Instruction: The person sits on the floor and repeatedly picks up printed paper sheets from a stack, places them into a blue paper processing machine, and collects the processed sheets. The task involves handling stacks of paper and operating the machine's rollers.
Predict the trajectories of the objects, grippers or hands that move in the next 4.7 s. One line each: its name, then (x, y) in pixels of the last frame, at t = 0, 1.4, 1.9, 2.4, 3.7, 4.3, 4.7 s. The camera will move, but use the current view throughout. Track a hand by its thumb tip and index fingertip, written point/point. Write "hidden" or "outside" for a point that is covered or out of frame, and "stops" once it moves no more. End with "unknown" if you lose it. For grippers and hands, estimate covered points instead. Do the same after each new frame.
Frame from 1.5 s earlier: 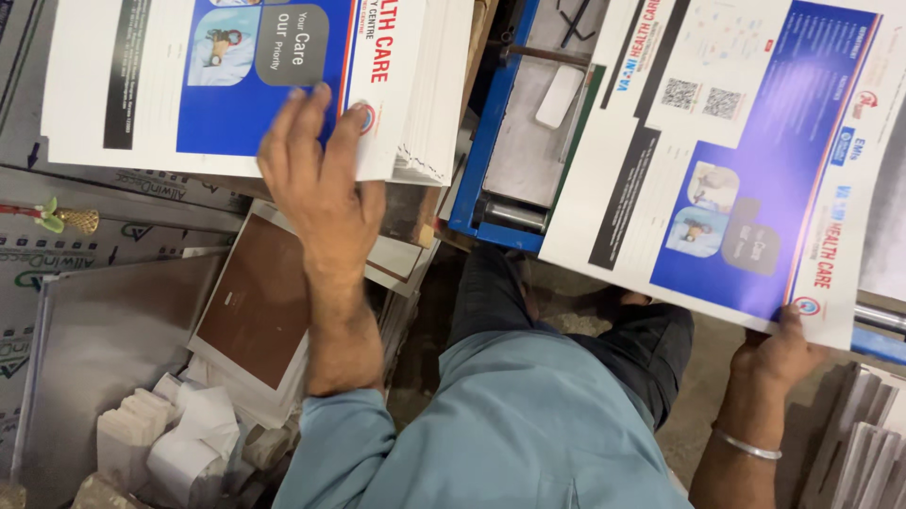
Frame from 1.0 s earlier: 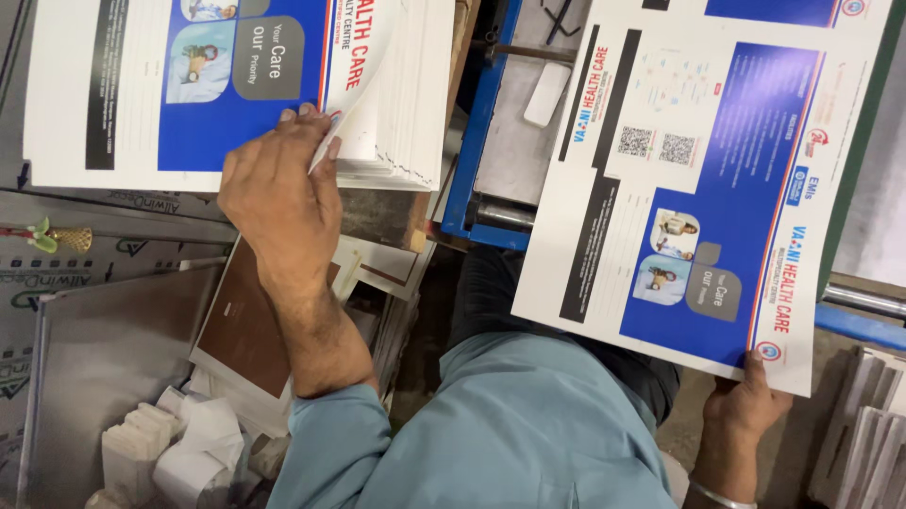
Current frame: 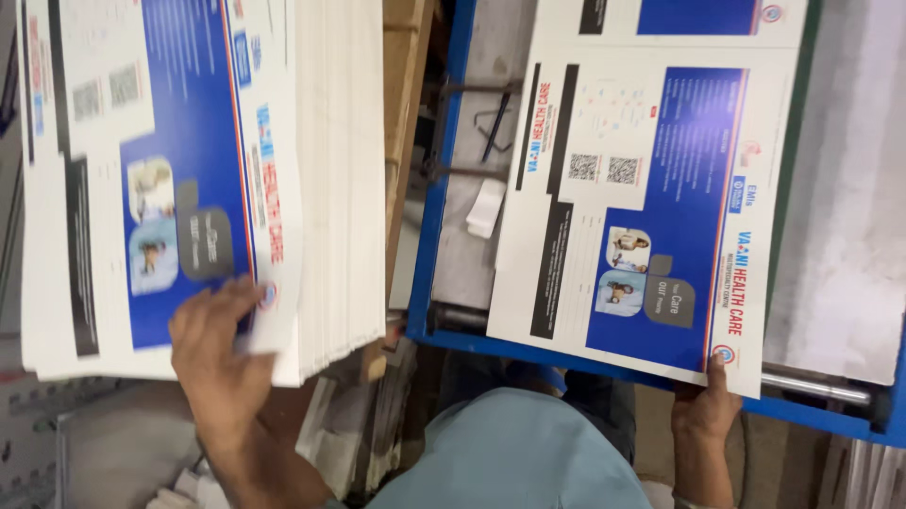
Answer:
printed health care sheet: (640, 209) outside outside outside outside hidden hidden
printed health care sheet: (163, 177) (170, 50) (155, 67) (183, 61) (669, 138) (666, 66) (685, 87)
printed health care sheet: hidden hidden hidden hidden (135, 165) (136, 169) (145, 211)
left hand: (278, 338)/(255, 290) (202, 246)/(177, 234) (196, 303)/(173, 290) (306, 308)/(278, 264) (265, 372)/(238, 347) (255, 392)/(234, 358) (205, 404)/(189, 384)

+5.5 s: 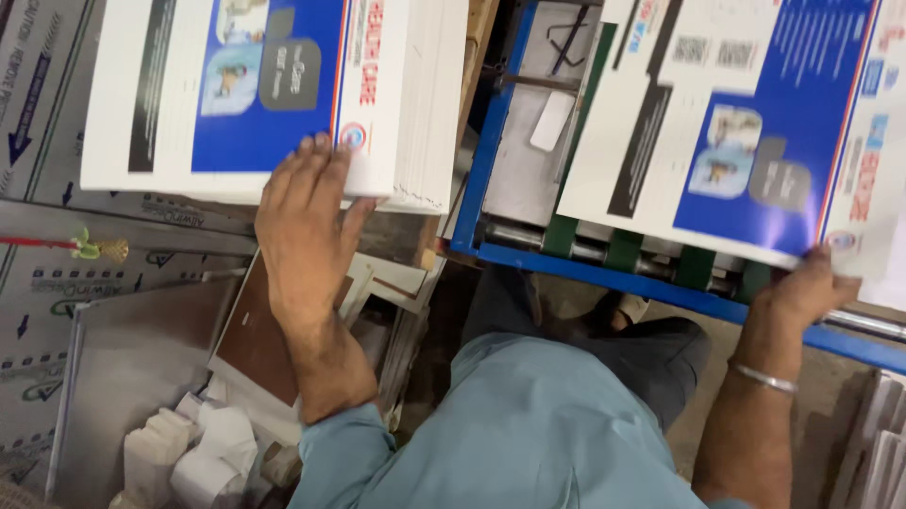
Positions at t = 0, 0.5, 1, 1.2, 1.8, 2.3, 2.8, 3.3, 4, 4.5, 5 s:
printed health care sheet: (736, 120) (706, 124) (724, 107) (744, 103) (744, 103) (744, 103) hidden hidden hidden hidden hidden
printed health care sheet: (243, 82) (251, 83) (248, 86) (252, 90) (252, 93) (440, 185) (696, 138) (706, 136) (743, 93) (743, 93) hidden
printed health care sheet: hidden hidden hidden hidden hidden (161, 128) (236, 122) (252, 92) (247, 97) (455, 133) (736, 105)
printed health care sheet: hidden hidden hidden hidden hidden hidden hidden hidden hidden (177, 97) (238, 87)
left hand: (367, 203)/(340, 149) (358, 198)/(347, 166) (351, 204)/(343, 171) (356, 207)/(344, 173) (326, 210)/(325, 175) (573, 318)/(572, 258) (368, 198)/(359, 157) (362, 183)/(354, 154) (332, 199)/(327, 154) (589, 299)/(590, 223) (383, 178)/(353, 122)
right hand: (820, 231)/(832, 218) (782, 293)/(797, 278) (792, 233)/(785, 226) (783, 254)/(779, 251) (698, 270)/(689, 256) (630, 225)/(639, 192) (839, 229)/(857, 212) (794, 283)/(816, 266) (782, 241)/(776, 236) (622, 223)/(620, 185) (828, 222)/(852, 205)

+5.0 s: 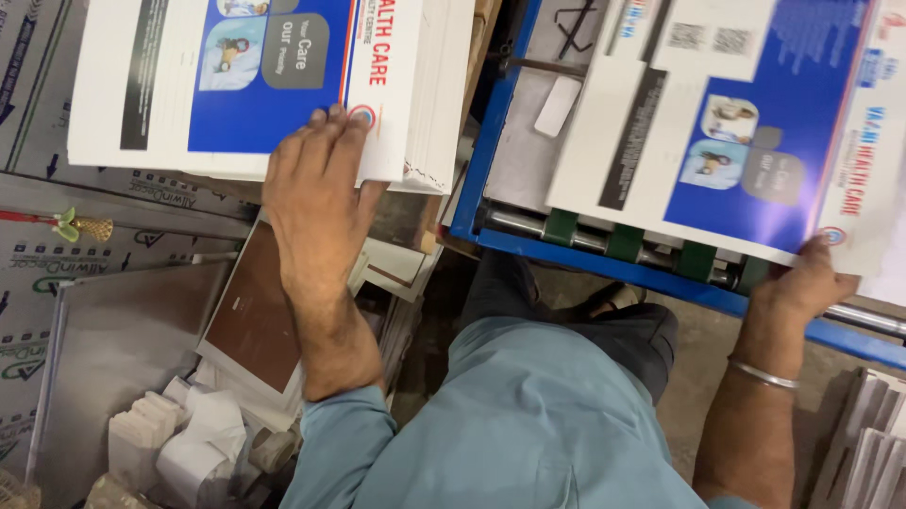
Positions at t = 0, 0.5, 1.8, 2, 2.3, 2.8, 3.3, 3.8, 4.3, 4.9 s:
printed health care sheet: (736, 113) (717, 160) (734, 95) (734, 95) (734, 95) (734, 95) hidden hidden hidden hidden
printed health care sheet: (243, 73) (256, 72) (245, 95) (245, 103) (378, 149) (681, 103) (727, 140) (725, 148) (739, 95) outside
printed health care sheet: hidden hidden hidden hidden (124, 107) (236, 95) (243, 86) (253, 69) (253, 47) outside
left hand: (386, 173)/(359, 115) (369, 186)/(359, 129) (344, 196)/(334, 144) (314, 198)/(312, 144) (514, 247)/(521, 191) (394, 189)/(364, 122) (356, 194)/(346, 144) (363, 182)/(355, 141) (362, 189)/(345, 148) (332, 183)/(336, 135)
right hand: (820, 232)/(843, 217) (783, 310)/(805, 293) (757, 276)/(747, 271) (728, 255)/(718, 244) (601, 250)/(585, 200) (793, 219)/(818, 206) (805, 303)/(826, 281) (798, 305)/(821, 293) (806, 245)/(799, 242) (729, 262)/(723, 249)

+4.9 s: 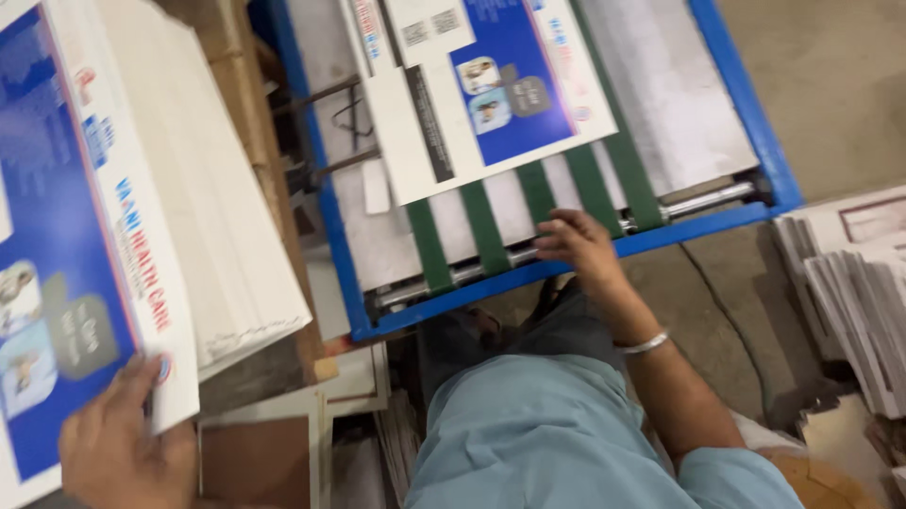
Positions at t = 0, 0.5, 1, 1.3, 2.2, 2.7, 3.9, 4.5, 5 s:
printed health care sheet: (71, 240) (133, 226) (325, 129) (472, 98) (418, 145) (386, 143) (386, 143) hidden hidden
printed health care sheet: hidden hidden (72, 215) (43, 258) (54, 363) (59, 385) (432, 158) (502, 170) (479, 103)
left hand: (175, 411)/(149, 372) (323, 343)/(281, 291) (225, 360)/(166, 330) (164, 373)/(150, 350) (201, 413)/(155, 381) (204, 433)/(154, 400) (481, 369)/(475, 361) (461, 365)/(455, 386) (464, 393)/(455, 399)
right hand: (559, 223)/(553, 214) (379, 321)/(349, 289) (527, 176)/(535, 162) (598, 163)/(614, 159) (591, 160)/(593, 147) (564, 336)/(567, 326) (567, 186)/(569, 161) (627, 231)/(636, 207) (595, 146)/(601, 129)

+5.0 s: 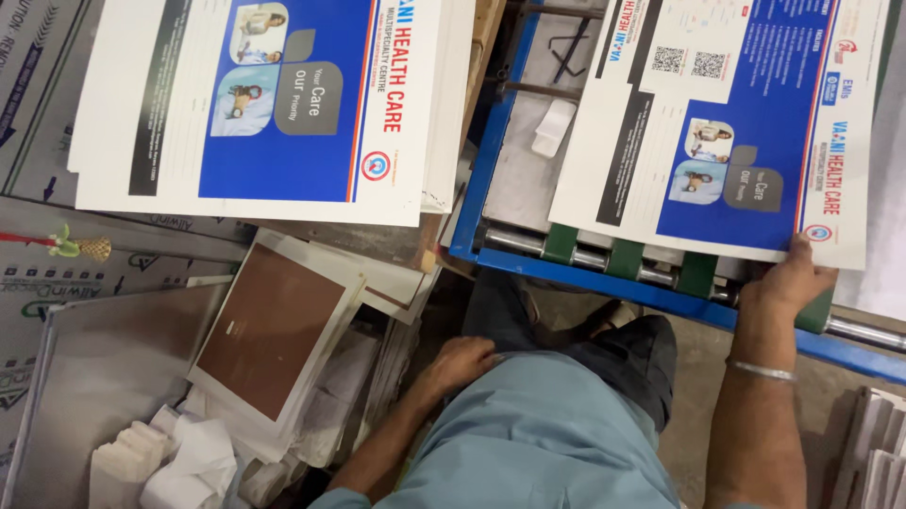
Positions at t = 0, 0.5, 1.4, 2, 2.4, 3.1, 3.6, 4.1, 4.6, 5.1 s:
printed health care sheet: (722, 113) (724, 81) (724, 81) hidden hidden hidden hidden hidden hidden hidden
printed health care sheet: (258, 99) (254, 93) (618, 139) (708, 173) (729, 150) (771, 95) (771, 95) (771, 95) hidden hidden
printed health care sheet: hidden hidden (250, 73) (249, 71) (266, 71) (263, 72) (256, 65) (416, 127) (715, 113) (706, 161)
printed health care sheet: hidden hidden hidden hidden hidden hidden hidden (129, 95) (240, 64) (257, 61)
left hand: (507, 355)/(494, 354) (349, 203)/(351, 156) (467, 255)/(438, 192) (370, 171)/(355, 140) (365, 171)/(357, 144) (361, 170)/(352, 143) (368, 185)/(354, 149) (531, 254)/(540, 199) (383, 174)/(336, 114) (351, 170)/(343, 134)
right hand: (804, 231)/(822, 218) (772, 234)/(762, 229) (757, 226)/(775, 201) (787, 329)/(806, 312) (806, 283)/(824, 280) (765, 287)/(758, 278) (709, 292)/(701, 283) (616, 293)/(596, 255) (822, 218)/(839, 202) (796, 294)/(815, 275)

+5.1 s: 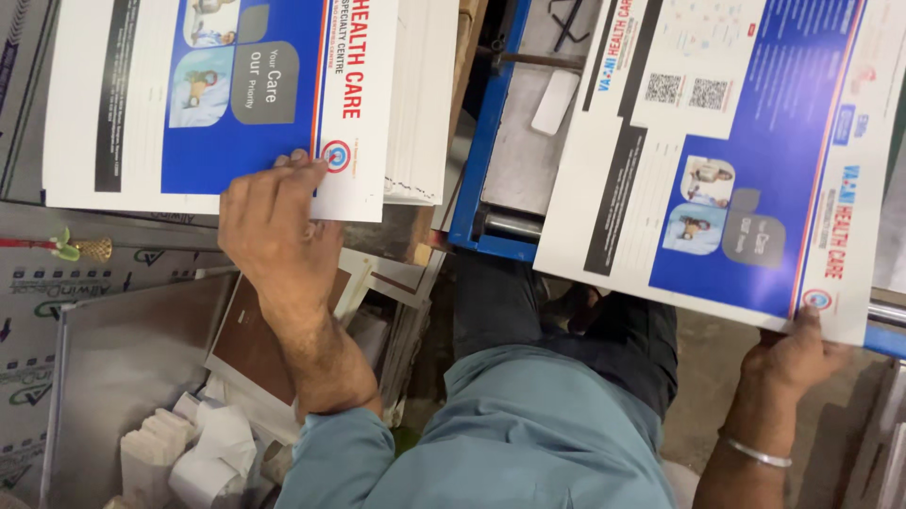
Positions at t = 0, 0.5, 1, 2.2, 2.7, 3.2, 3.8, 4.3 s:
printed health care sheet: (715, 156) (731, 98) (747, 82) hidden hidden hidden hidden hidden
printed health care sheet: (219, 96) (214, 102) (221, 132) (717, 170) (716, 152) (727, 110) (756, 105) hidden
printed health care sheet: hidden hidden (37, 137) (225, 96) (225, 98) (218, 110) (415, 163) (710, 134)
left hand: (333, 196)/(319, 162) (340, 189)/(321, 168) (354, 198)/(339, 162) (331, 182)/(327, 145) (329, 183)/(328, 151) (333, 195)/(330, 151) (565, 295)/(576, 251) (455, 500)/(469, 475)
right hand: (814, 296)/(834, 275) (807, 235)/(805, 221) (676, 247)/(656, 216) (808, 318)/(826, 300) (811, 295)/(825, 275) (810, 263)/(802, 253) (607, 279)/(583, 264) (825, 250)/(852, 238)

